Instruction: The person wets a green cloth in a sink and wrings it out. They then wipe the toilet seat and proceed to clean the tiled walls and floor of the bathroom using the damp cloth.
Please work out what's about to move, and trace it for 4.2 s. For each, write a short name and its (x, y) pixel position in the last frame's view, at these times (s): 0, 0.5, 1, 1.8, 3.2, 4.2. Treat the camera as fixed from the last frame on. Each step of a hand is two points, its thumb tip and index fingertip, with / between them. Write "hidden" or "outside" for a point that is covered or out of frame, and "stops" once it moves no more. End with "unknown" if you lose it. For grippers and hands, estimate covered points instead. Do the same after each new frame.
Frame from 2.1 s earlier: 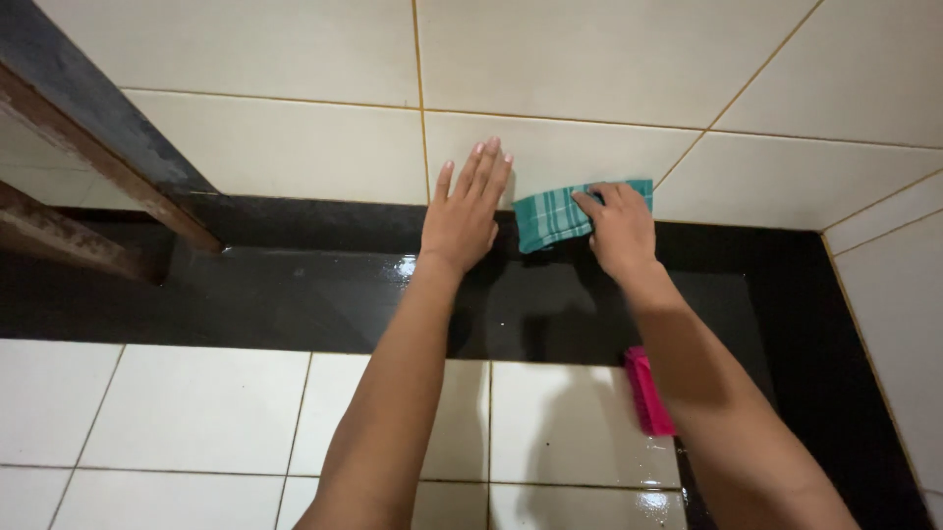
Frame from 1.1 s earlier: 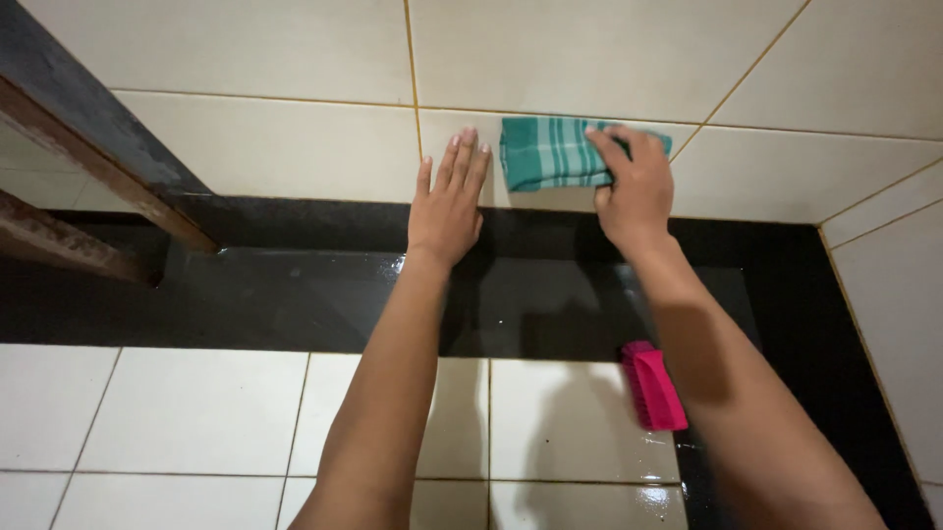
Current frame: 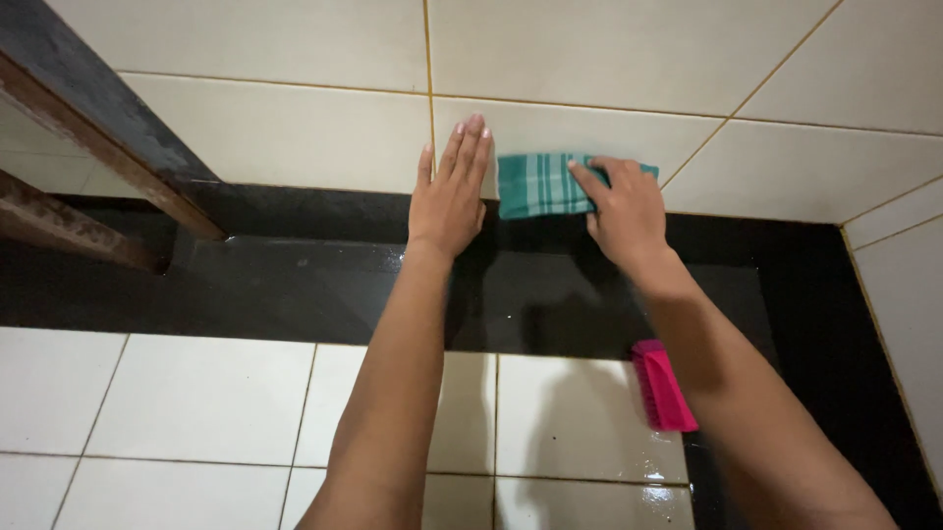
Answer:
green plaid cloth: (575, 185) (588, 203) (656, 218) (668, 202) (583, 234) (425, 211)
left hand: (477, 202)/(485, 129) (475, 205)/(482, 130) (502, 218)/(510, 141) (565, 236)/(603, 173) (505, 250)/(523, 190) (364, 259)/(348, 196)
right hand: (595, 211)/(571, 167) (605, 217)/(577, 186) (668, 231)/(649, 200) (689, 218)/(672, 184) (599, 254)/(572, 215) (448, 231)/(409, 203)

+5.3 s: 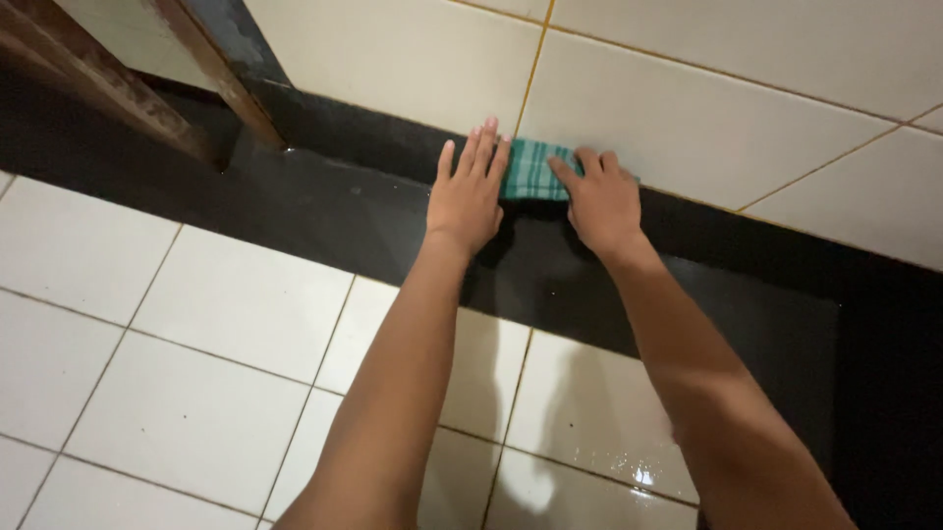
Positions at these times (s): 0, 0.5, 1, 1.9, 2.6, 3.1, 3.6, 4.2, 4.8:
green plaid cloth: (567, 174) (556, 148) (626, 230) (658, 197) (684, 194) (757, 190) (792, 141) (773, 123) (725, 161)
left hand: (496, 207)/(505, 136) (493, 194)/(493, 119) (504, 216)/(521, 147) (527, 209)/(555, 140) (558, 217)/(595, 148) (579, 211)/(621, 141) (584, 212)/(623, 137) (577, 204)/(618, 137) (587, 202)/(620, 128)
right hand: (578, 204)/(551, 160) (575, 185)/(550, 137) (627, 231)/(606, 210) (679, 221)/(655, 174) (708, 223)/(696, 173) (773, 227)/(771, 169) (808, 192)/(825, 114) (791, 180)/(806, 97) (740, 204)/(741, 136)

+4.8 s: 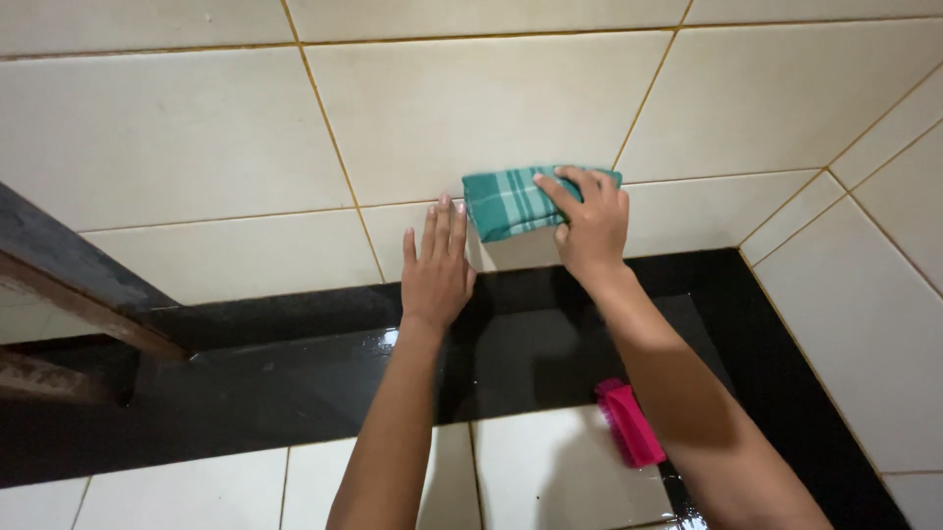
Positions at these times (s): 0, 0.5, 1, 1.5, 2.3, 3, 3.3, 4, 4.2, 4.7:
green plaid cloth: (539, 199) (536, 228) (533, 233) (546, 243) (537, 242) (536, 234) (536, 206) (533, 224) stops
right hand: (568, 223)/(537, 180) (563, 247)/(529, 211) (562, 249)/(528, 217) (568, 262)/(538, 230) (565, 254)/(531, 226) (566, 249)/(532, 216) (569, 233)/(536, 189) (561, 242)/(528, 207) stops

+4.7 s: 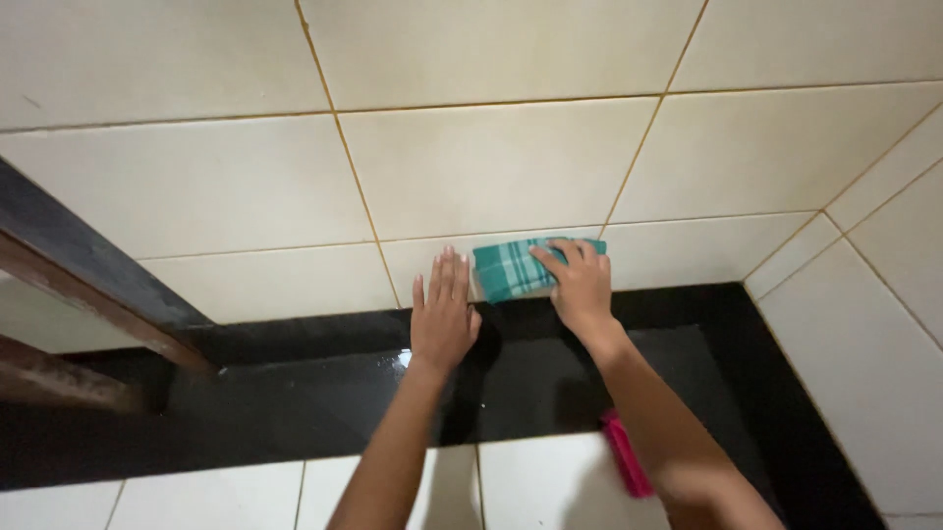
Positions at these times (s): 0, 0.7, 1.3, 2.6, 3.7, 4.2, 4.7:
green plaid cloth: (538, 266) (558, 146) (515, 13) (641, 28) (587, 159) (558, 208) (555, 195)
left hand: (473, 314)/(461, 255) (495, 209)/(502, 128) (432, 75)/outside (571, 89)/outside (538, 199)/(559, 134) (522, 258)/(527, 194) (516, 230)/(533, 175)
right hand: (567, 279)/(533, 249) (593, 171)/(558, 108) (566, 63)/outside (666, 76)/outside (616, 203)/(591, 140) (594, 239)/(558, 192) (589, 227)/(559, 177)

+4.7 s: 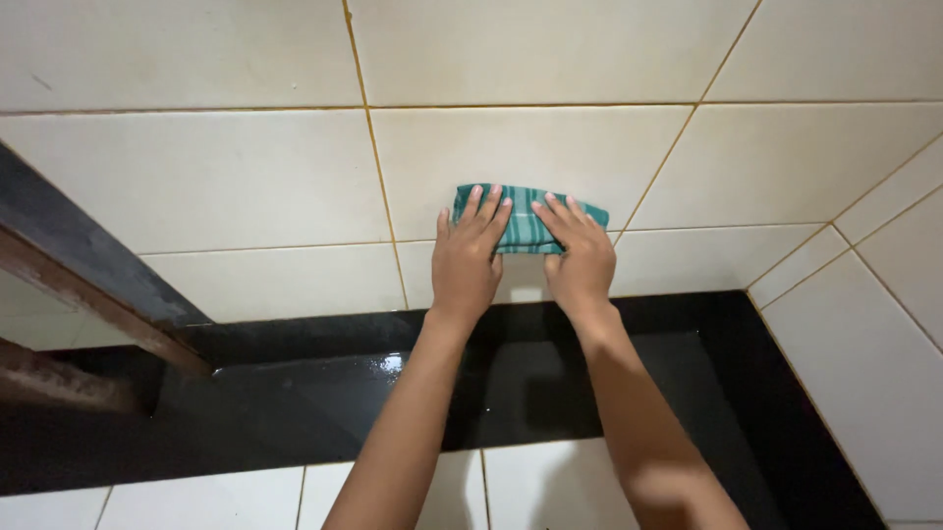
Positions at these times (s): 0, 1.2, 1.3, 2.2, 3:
green plaid cloth: (529, 219) (526, 238) (526, 241) (522, 232) (503, 234)
left hand: (492, 249)/(509, 202) (488, 261)/(511, 221) (492, 266)/(513, 225) (483, 257)/(502, 215) (465, 257)/(485, 219)
right hand: (559, 250)/(534, 204) (559, 270)/(534, 222) (557, 271)/(533, 227) (555, 262)/(528, 217) (536, 263)/(508, 219)

